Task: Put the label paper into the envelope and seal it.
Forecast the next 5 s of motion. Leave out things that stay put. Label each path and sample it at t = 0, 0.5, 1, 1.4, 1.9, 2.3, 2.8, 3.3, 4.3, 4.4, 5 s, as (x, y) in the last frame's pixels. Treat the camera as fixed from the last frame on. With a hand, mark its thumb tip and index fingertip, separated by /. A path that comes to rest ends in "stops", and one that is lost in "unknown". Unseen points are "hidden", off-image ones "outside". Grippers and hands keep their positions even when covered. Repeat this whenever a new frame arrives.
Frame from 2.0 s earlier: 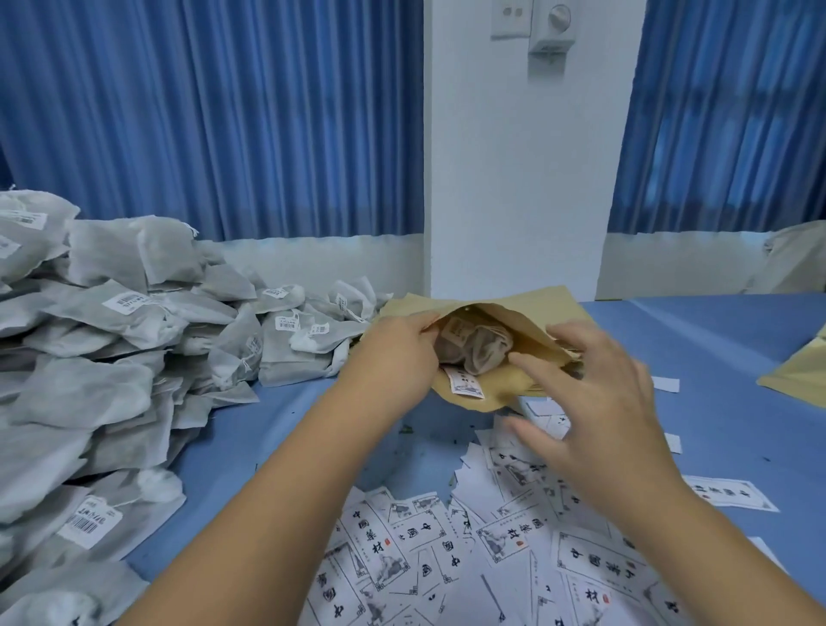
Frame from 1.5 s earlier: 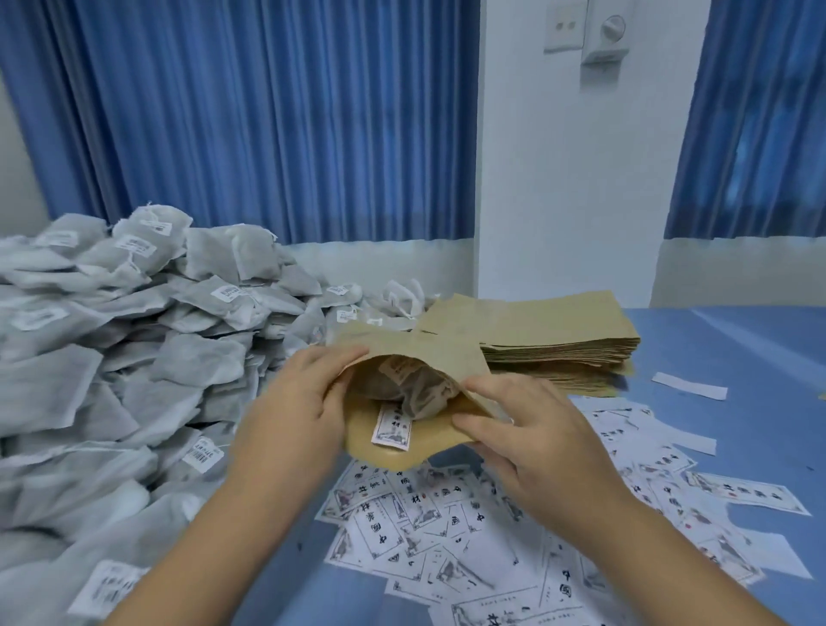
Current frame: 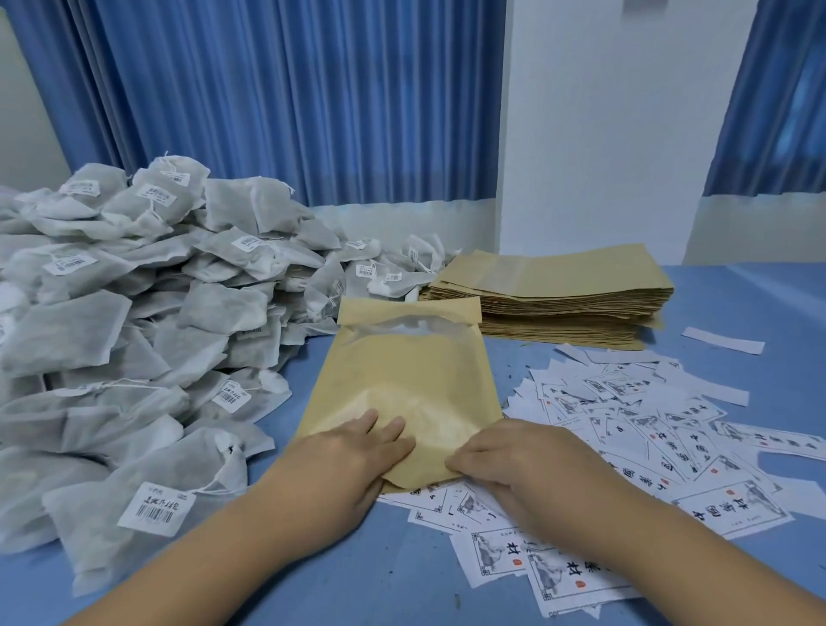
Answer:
kraft paper envelope: (403, 385) (406, 374) (405, 380) (406, 380) (410, 375) (417, 371) (414, 369) (410, 371) (417, 362) (417, 361) (482, 355)
left hand: (382, 467)/(424, 430) (340, 465)/(361, 444) (305, 443)/(310, 445) (320, 436)/(326, 434) (363, 453)/(362, 438) (387, 450)/(390, 431) (430, 443)/(423, 427) (427, 460)/(435, 445) (351, 403)/(341, 402) (328, 389)/(314, 370) (406, 372)/(421, 350)
right hand: (458, 474)/(440, 465) (479, 436)/(463, 453) (506, 458)/(497, 446) (533, 460)/(513, 445) (526, 448)/(503, 436) (502, 440)/(488, 432) (501, 440)/(488, 437) (528, 457)/(509, 453) (500, 407)/(488, 407) (498, 407)/(481, 404) (586, 426)/(558, 388)

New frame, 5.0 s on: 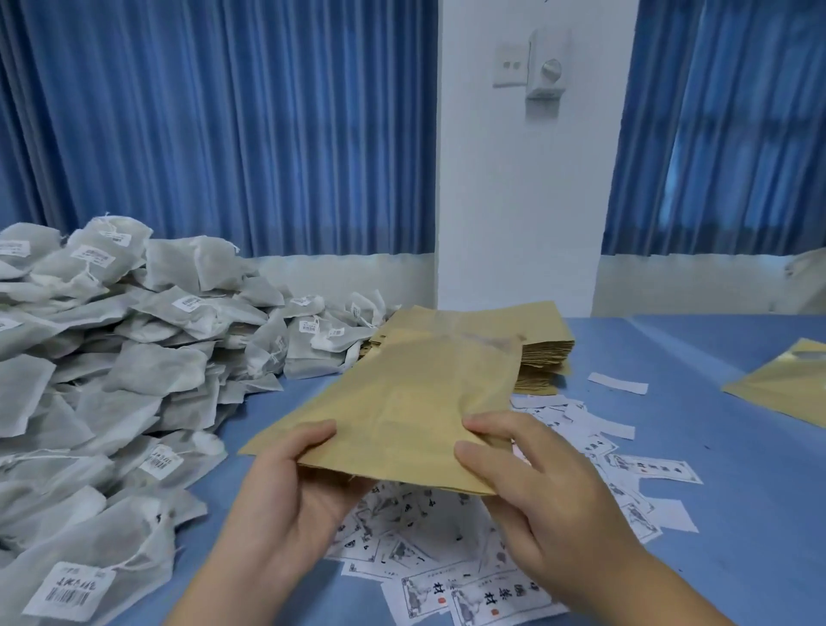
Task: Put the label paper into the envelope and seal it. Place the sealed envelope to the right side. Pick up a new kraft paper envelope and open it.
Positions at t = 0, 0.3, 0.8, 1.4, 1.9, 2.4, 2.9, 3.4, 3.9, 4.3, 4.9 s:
kraft paper envelope: (410, 407) (594, 364) (807, 319) (580, 347) stops
kraft paper envelope: (490, 320) (490, 320) (490, 320) (490, 320) (490, 320) (458, 324) (408, 304) (407, 328) (404, 341) (422, 333) (422, 330)
left hand: (340, 426)/(355, 404) (484, 381)/(495, 390) (644, 331)/(628, 335) (507, 368)/(517, 369) (368, 417)/(380, 423) (378, 414)/(392, 422) (408, 384)/(412, 371) (424, 381)/(432, 376) (354, 380)/(376, 382) (370, 358)/(396, 368) (385, 366)/(405, 368)
right hand: (488, 464)/(463, 433) (629, 450)/(613, 413) (801, 392)/(819, 344) (660, 422)/(646, 414) (547, 390)/(529, 379) (539, 361)/(528, 350) (438, 309)/(438, 311) (364, 372)/(375, 387) (388, 411)/(367, 381) (409, 377)/(381, 380) (381, 377)/(378, 373)

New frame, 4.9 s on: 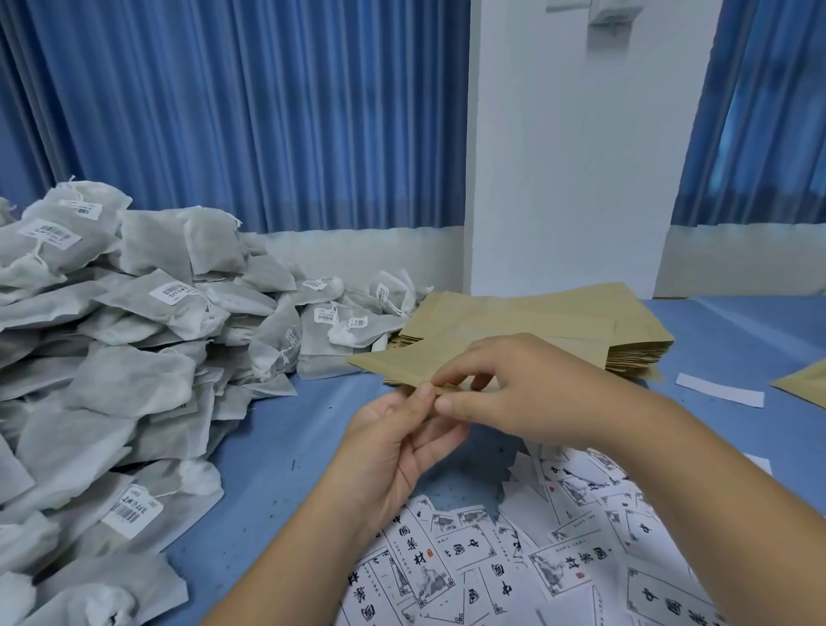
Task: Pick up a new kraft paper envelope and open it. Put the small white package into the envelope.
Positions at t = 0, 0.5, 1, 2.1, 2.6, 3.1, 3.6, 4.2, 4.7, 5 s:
kraft paper envelope: (497, 338) (494, 351) (492, 346) (443, 347) (447, 362) (444, 373) (449, 366) (443, 360) (452, 349) (450, 349)
left hand: (434, 385)/(458, 384) (439, 388)/(462, 383) (444, 374)/(469, 386) (416, 417)/(430, 400) (402, 424)/(421, 403) (416, 437)/(419, 403) (351, 416)/(365, 370) (413, 433)/(404, 398) (199, 326)/(199, 272) (188, 352)/(222, 286)
right hand: (429, 402)/(423, 393) (444, 383)/(435, 392) (442, 376)/(465, 401) (413, 400)/(423, 413) (422, 410)/(408, 410) (462, 353)/(439, 352) (424, 397)/(409, 401) (457, 359)/(430, 361) (463, 352)/(425, 356) (466, 352)/(440, 364)

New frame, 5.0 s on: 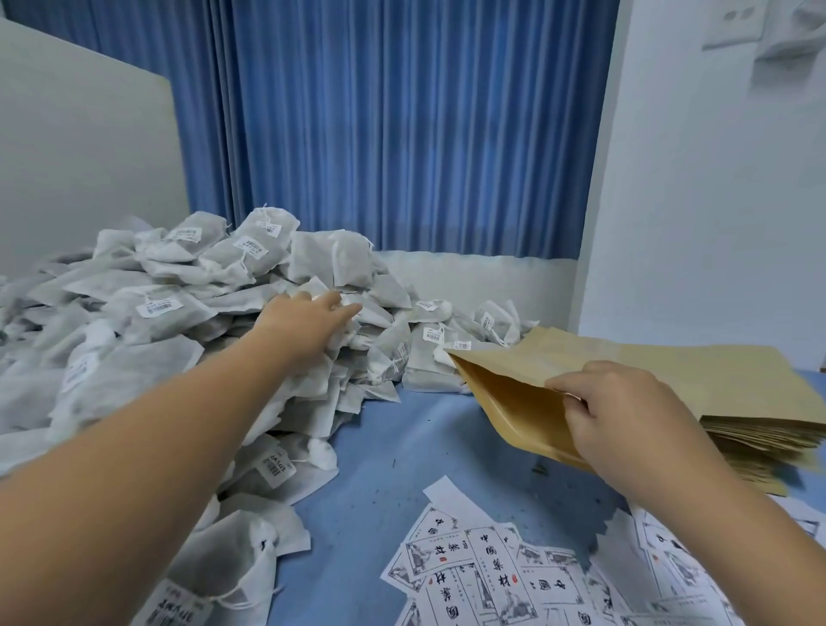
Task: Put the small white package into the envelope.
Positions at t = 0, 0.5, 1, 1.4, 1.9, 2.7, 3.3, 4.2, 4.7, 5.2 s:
kraft paper envelope: (555, 387) (553, 392) (557, 395) (557, 395) (570, 383) (635, 397) (637, 389) (612, 355) (594, 360) (587, 363)
white herb sachets: (307, 338) (303, 319) (307, 366) (311, 343) (398, 312) (573, 429) (588, 406) (586, 405) (588, 420) (591, 414)
left hand: (326, 350)/(358, 300) (304, 311)/(308, 300) (316, 411)/(317, 338) (305, 377)/(314, 320) (398, 351)/(397, 286) (569, 440)/(574, 408) (582, 441)/(623, 355) (562, 428)/(569, 386) (621, 486)/(578, 387) (571, 436)/(579, 392)
right hand: (574, 394)/(545, 400) (573, 395)/(544, 403) (573, 396)/(542, 401) (576, 396)/(535, 385) (582, 389)/(542, 378) (593, 379)/(570, 386) (619, 364)/(594, 371) (594, 350)/(575, 363) (609, 335)/(579, 338) (609, 326)/(580, 325)

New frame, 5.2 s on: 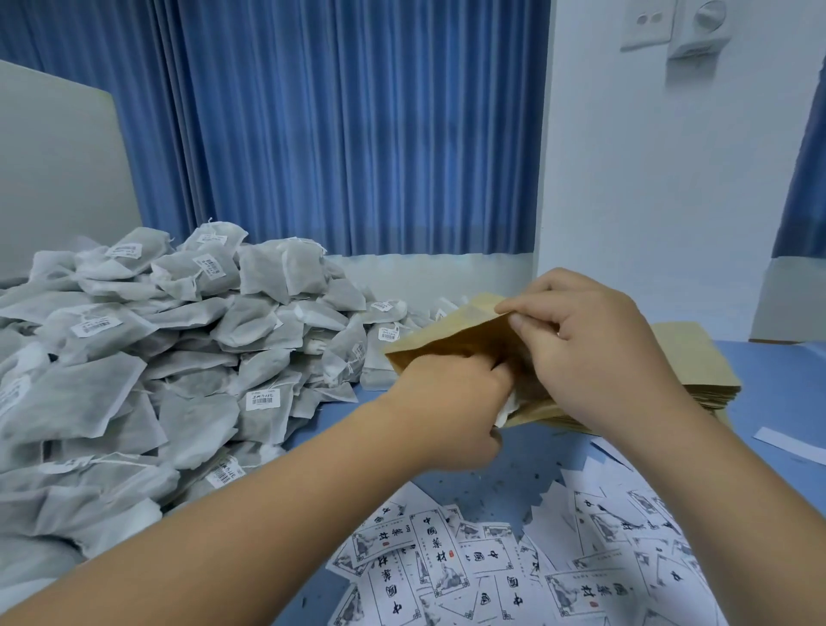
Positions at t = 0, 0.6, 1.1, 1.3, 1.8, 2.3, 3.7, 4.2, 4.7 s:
kraft paper envelope: (497, 346) (504, 346) (484, 336) (491, 365) (500, 379) (495, 380) (521, 381) (518, 380) (521, 367)
white herb sachets: (512, 394) (504, 363) (491, 349) (493, 384) (491, 385) (490, 386) (523, 391) (520, 391) hidden
white herb sachets: hidden hidden hidden hidden (258, 320) (256, 325) (390, 452) (403, 421) (501, 422)
left hand: (494, 416)/(501, 375) (453, 389)/(463, 390) (475, 391)/(505, 369) (475, 413)/(480, 387) (289, 366)/(293, 340) (292, 366)/(282, 343) (385, 478)/(409, 419) (378, 445)/(409, 405) (455, 452)/(490, 414)
right hand: (513, 311)/(489, 312) (528, 306)/(502, 303) (523, 322)/(499, 320) (508, 340)/(487, 340) (507, 345)/(485, 340) (503, 353)/(481, 348) (548, 329)/(524, 333) (545, 331)/(520, 333) (537, 331)/(512, 334)

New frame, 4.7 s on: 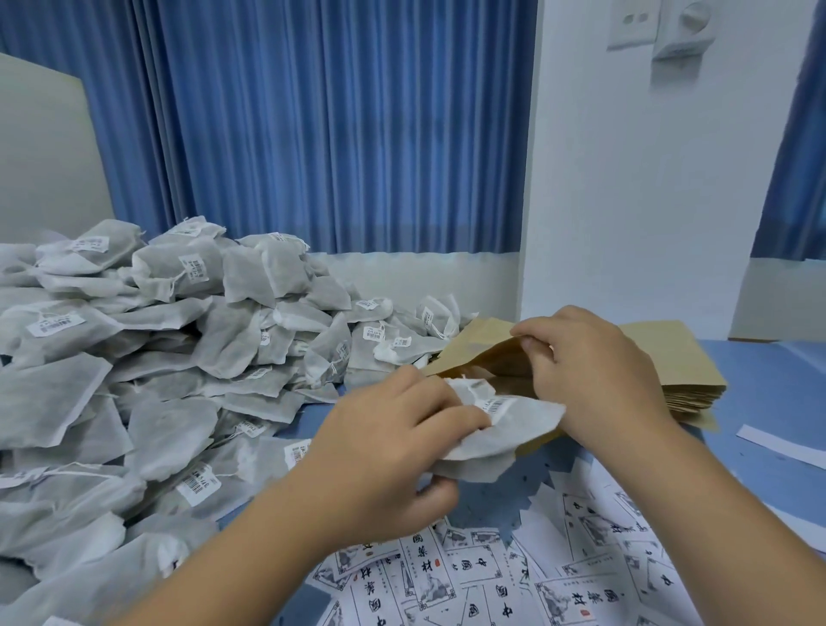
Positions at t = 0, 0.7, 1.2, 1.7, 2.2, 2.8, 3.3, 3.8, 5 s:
kraft paper envelope: (510, 368) (535, 381) (544, 377) (503, 362) (508, 373) (500, 385) (502, 382) (500, 370) (519, 383)
white herb sachets: (490, 426) (522, 374) (511, 395) (474, 372) (489, 388) (507, 409) (510, 408) (510, 399) (527, 408)
white herb sachet with tag: (274, 462) (274, 462) (274, 462) (274, 462) (274, 462) (337, 459) (354, 409) (497, 460) (518, 375)
left hand: (443, 458)/(479, 417) (473, 411)/(489, 386) (512, 429)/(516, 336) (480, 429)/(500, 420) (505, 397)/(525, 364) (339, 475)/(343, 441) (337, 413)/(354, 403) (466, 448)/(491, 419) (496, 368)/(507, 318)
right hand: (527, 330)/(501, 333) (531, 321)/(504, 325) (547, 320)/(524, 323) (518, 328)/(491, 321) (536, 324)/(516, 329) (517, 340)/(492, 338) (521, 343)/(495, 339) (519, 340)/(493, 335) (535, 323)/(511, 318)

